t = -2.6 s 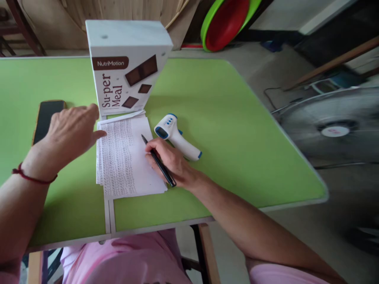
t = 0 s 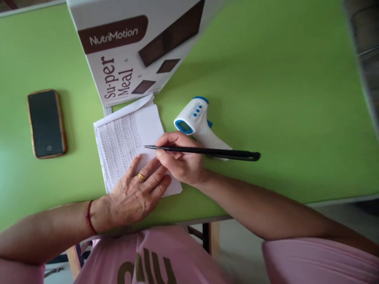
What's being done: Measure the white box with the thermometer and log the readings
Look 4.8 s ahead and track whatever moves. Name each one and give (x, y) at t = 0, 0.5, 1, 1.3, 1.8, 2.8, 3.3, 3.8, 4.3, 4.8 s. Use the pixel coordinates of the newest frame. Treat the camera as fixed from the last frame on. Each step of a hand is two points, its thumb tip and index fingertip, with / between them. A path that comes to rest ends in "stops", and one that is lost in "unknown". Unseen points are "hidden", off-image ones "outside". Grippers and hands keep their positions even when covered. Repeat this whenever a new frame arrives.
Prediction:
black pen: (201, 151) (194, 152) (186, 163) (183, 160) (180, 161) (181, 160) (182, 162) (184, 161) (188, 161) (189, 159)
right hand: (156, 151)/(157, 151) (153, 151)/(155, 150) (148, 155)/(152, 157) (146, 154)/(150, 159) (144, 154)/(149, 159) (145, 154)/(151, 160) (146, 154)/(152, 160) (147, 153)/(153, 159) (151, 151)/(156, 158) (151, 151)/(158, 159)

